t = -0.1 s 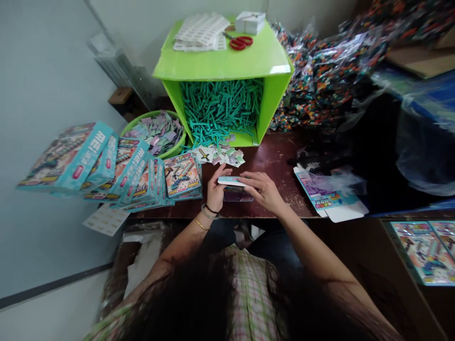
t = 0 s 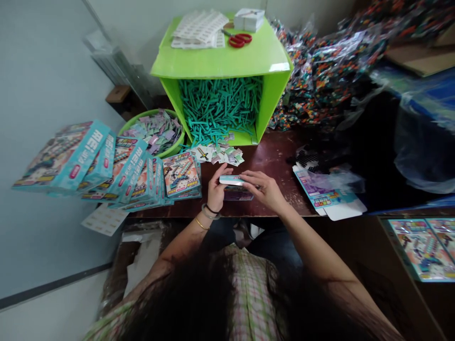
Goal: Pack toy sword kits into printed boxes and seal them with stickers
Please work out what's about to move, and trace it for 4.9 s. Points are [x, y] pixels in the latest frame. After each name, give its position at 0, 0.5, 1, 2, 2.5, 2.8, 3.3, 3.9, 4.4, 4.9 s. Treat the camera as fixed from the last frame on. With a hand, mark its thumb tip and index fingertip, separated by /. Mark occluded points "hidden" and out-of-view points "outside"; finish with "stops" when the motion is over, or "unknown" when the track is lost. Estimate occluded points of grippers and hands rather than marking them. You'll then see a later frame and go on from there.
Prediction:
teal printed sword kit box: [237, 187] [239, 188] [240, 187] [240, 189] [240, 189] [240, 188] [243, 185] [243, 183] [255, 180] [249, 184]
left hand: [228, 179]/[228, 164] [233, 191]/[234, 181] [231, 190]/[236, 181] [232, 190]/[236, 175] [233, 192]/[234, 173] [233, 192]/[235, 175] [234, 189]/[236, 172] [233, 187]/[234, 169] [240, 193]/[238, 172] [244, 187]/[242, 171]
right hand: [242, 183]/[235, 177] [247, 189]/[239, 182] [247, 191]/[240, 182] [244, 189]/[232, 184] [246, 191]/[235, 187] [242, 188]/[235, 185] [245, 183]/[237, 182] [244, 180]/[238, 179] [255, 179]/[245, 178] [256, 187]/[244, 182]

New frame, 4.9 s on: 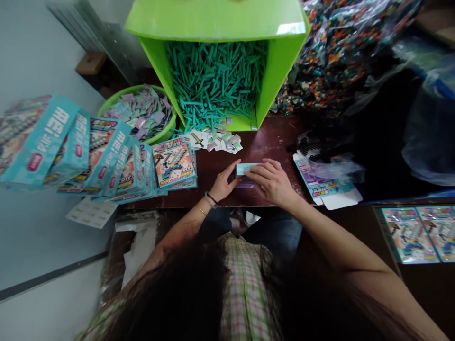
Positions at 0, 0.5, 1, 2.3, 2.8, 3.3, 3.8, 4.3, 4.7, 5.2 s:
teal printed sword kit box: [248, 174] [261, 169] [169, 154] [166, 156] stops
teal printed sword kit box: [326, 180] [326, 180] [326, 180] [307, 181] [305, 180] [318, 178] [255, 190] [243, 208] [235, 215] [236, 220]
left hand: [243, 178]/[241, 160] [257, 200]/[252, 182] [190, 180]/[185, 167] unknown
right hand: [255, 178]/[243, 172] [253, 190]/[271, 171] [222, 165]/[223, 151] [287, 189]/[286, 184] [287, 189]/[287, 184] [310, 187]/[308, 181] [258, 187]/[269, 172] [258, 191]/[256, 180] [255, 192]/[249, 188] [243, 194]/[235, 196]

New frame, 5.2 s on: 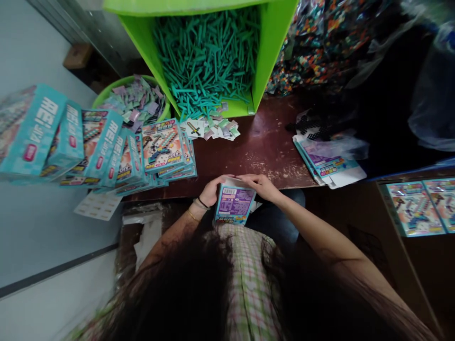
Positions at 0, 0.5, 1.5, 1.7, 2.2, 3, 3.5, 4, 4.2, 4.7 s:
teal printed sword kit box: [235, 203] [236, 207] [228, 155] [229, 162] [217, 139] [213, 176] [220, 154] [229, 144] [226, 145] [224, 156]
small sword picture card: hidden hidden hidden hidden [243, 119] [206, 130] hidden hidden hidden hidden
left hand: [226, 179]/[233, 176] [230, 195]/[232, 190] [249, 184]/[251, 167] [237, 195]/[249, 176] [208, 141]/[213, 140] [195, 160]/[197, 166] [207, 139]/[208, 145] [214, 132]/[214, 136] [242, 165]/[237, 159] [238, 149]/[241, 152]
right hand: [241, 178]/[234, 181] [244, 194]/[235, 188] [276, 137]/[274, 136] [256, 136]/[253, 134] [243, 125]/[235, 123] [206, 128]/[202, 129] [231, 149]/[228, 153] [268, 129]/[265, 117] [313, 124]/[323, 116] [243, 153]/[237, 149]

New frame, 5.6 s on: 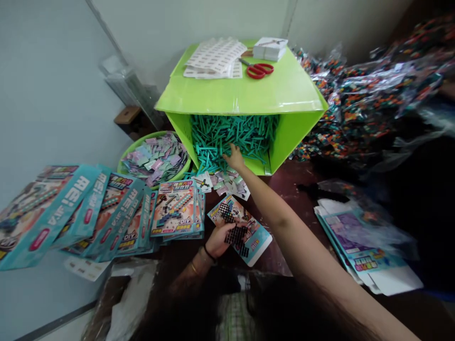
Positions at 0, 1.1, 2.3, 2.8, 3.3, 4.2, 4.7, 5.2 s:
teal printed sword kit box: [242, 230] [242, 230] [242, 230] [242, 230] [242, 230] [240, 228] [248, 230] [263, 237]
black sword-shaped pegboard: [235, 230] hidden [251, 237] [240, 232] [259, 253] [305, 276] [273, 257] [288, 246]
teal plastic tool: hidden hidden [245, 243] [234, 248] [248, 255] [302, 265] [270, 247] hidden
clear bag of colorful beads: hidden hidden [274, 189] [254, 214] [266, 242] [308, 273] [275, 255] [281, 248]
right hand: [224, 154]/[226, 146] [335, 151]/[346, 140] [274, 203]/[276, 194] [259, 222]/[249, 212] [272, 250]/[270, 237] [309, 284]/[309, 262] [280, 265]/[273, 244] [291, 250]/[292, 234]

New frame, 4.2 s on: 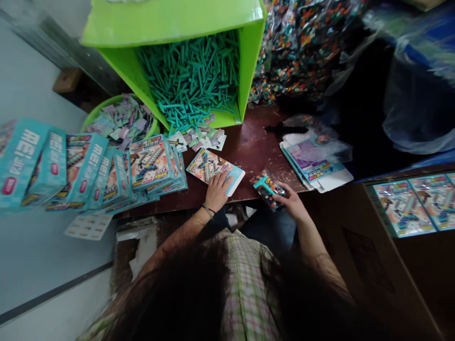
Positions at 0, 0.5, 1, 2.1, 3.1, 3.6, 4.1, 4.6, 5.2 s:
teal printed sword kit box: [215, 171] [216, 165] [226, 165] [220, 168] [219, 170] [218, 171] [219, 171] [246, 167] [142, 155]
black sword-shaped pegboard: [269, 192] [241, 183] [248, 167] hidden hidden hidden hidden hidden hidden
teal plastic tool: [266, 186] [238, 177] hidden hidden hidden hidden hidden hidden hidden
clear bag of colorful beads: [271, 189] [243, 181] [243, 170] hidden hidden hidden hidden hidden hidden
left hand: [233, 192]/[236, 179] [219, 171]/[226, 164] [231, 174]/[239, 165] [193, 154]/[201, 148] [214, 160]/[215, 147] [208, 171]/[212, 164] [209, 178]/[209, 172] [231, 190]/[225, 173] [204, 200]/[207, 198]
right hand: [270, 195]/[273, 183] [246, 185]/[242, 175] [250, 169]/[251, 158] [229, 156]/[229, 147] [221, 163]/[212, 155] [221, 174]/[215, 164] [229, 171]/[221, 166] [245, 181]/[259, 166] [185, 160]/[185, 152]

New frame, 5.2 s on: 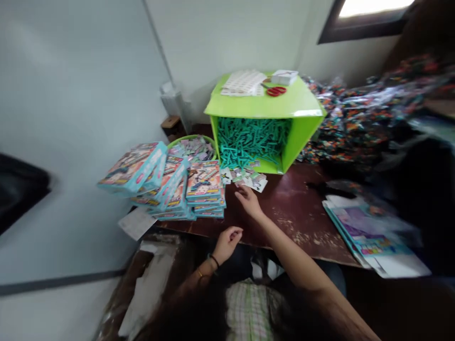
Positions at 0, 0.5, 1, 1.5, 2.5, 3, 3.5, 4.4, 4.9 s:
teal printed sword kit box: [371, 238] [371, 238] [302, 231] [286, 232] [258, 252] [257, 249] [252, 247] [254, 202] [260, 206]
left hand: [241, 233]/[243, 232] [284, 243]/[282, 244] [294, 246]/[289, 241] [286, 231]/[272, 214] [254, 226]/[261, 224] unknown
right hand: [233, 191]/[233, 184] [322, 245]/[320, 234] [306, 261]/[301, 253] [292, 231]/[296, 226] [270, 231]/[265, 229] [266, 234]/[259, 229] [260, 241]/[257, 225] [257, 183]/[255, 183] [272, 203]/[269, 196]

